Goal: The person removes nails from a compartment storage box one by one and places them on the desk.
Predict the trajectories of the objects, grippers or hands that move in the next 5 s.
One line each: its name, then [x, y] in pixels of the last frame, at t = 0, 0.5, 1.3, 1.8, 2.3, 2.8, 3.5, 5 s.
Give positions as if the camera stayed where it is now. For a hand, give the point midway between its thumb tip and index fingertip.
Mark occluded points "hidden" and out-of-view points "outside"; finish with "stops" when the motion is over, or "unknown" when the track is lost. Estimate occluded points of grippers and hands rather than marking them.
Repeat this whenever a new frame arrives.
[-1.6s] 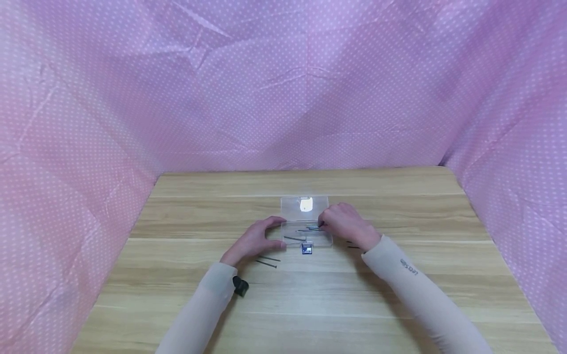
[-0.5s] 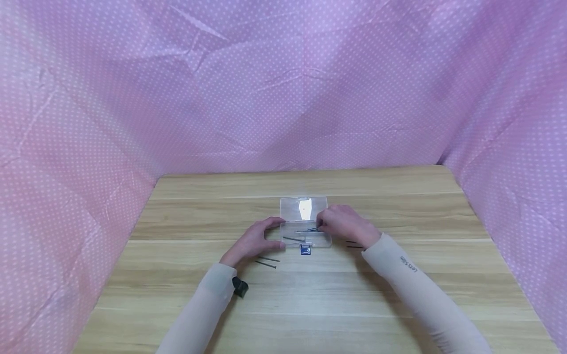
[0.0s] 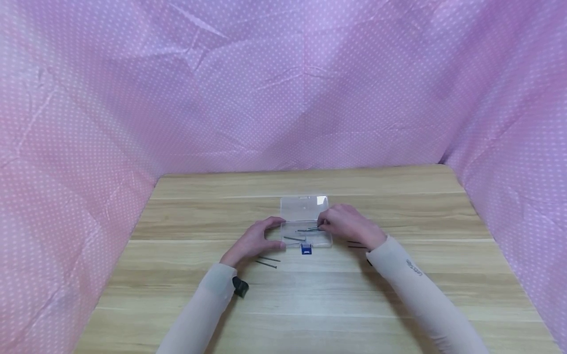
thin dark metal nail: [314, 228] [313, 228] [322, 221] [332, 222] [340, 223] [347, 226] [352, 230] [354, 233]
right hand: [318, 229] [318, 228] [327, 224] [338, 224] [349, 227] [355, 230] stops

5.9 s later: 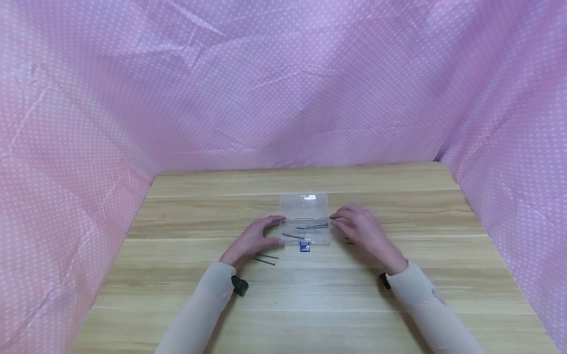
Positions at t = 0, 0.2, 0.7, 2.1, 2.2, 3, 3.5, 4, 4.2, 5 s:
right hand: [332, 222] [326, 223] [318, 223] [317, 227] stops

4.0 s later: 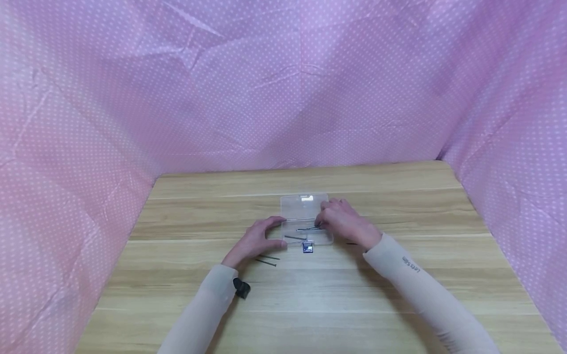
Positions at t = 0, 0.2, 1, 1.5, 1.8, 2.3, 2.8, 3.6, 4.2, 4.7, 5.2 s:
thin dark metal nail: [315, 227] [316, 227] [316, 229] [316, 228] [317, 224] [324, 220] [329, 220] [336, 222] [346, 220] [351, 223] [351, 224]
right hand: [317, 230] [316, 230] [317, 230] [319, 227] [323, 223] [329, 220] [332, 222] [342, 223] [354, 222] [357, 226] [357, 226]

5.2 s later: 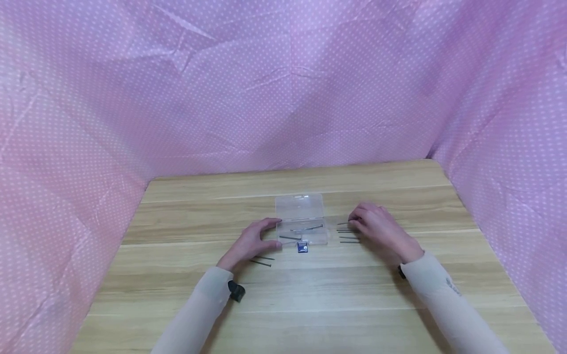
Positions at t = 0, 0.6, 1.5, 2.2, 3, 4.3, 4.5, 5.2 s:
right hand: [350, 225] [347, 226] [347, 227] [334, 220] [313, 224] [306, 229] stops

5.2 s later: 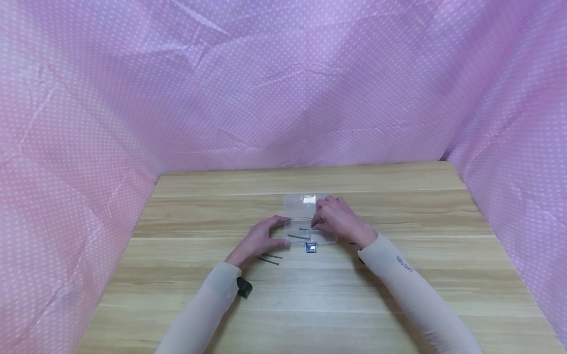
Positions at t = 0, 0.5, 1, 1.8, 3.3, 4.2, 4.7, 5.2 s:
thin dark metal nail: [308, 228] [309, 227] [310, 228] [313, 227] [314, 228] [316, 226] [317, 226] [323, 222]
right hand: [312, 231] [312, 230] [313, 230] [317, 229] [319, 229] [320, 226] [322, 225] [328, 223]

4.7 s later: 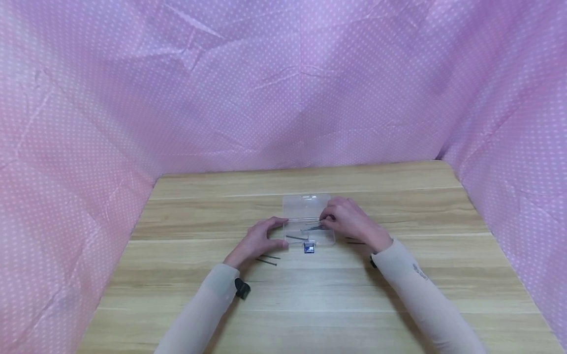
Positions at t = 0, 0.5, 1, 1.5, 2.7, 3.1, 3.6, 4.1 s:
thin dark metal nail: [315, 225] [321, 222] [331, 220] [341, 218] [350, 218] stops
right hand: [320, 224] [326, 222] [337, 221] [348, 219] [359, 219] stops

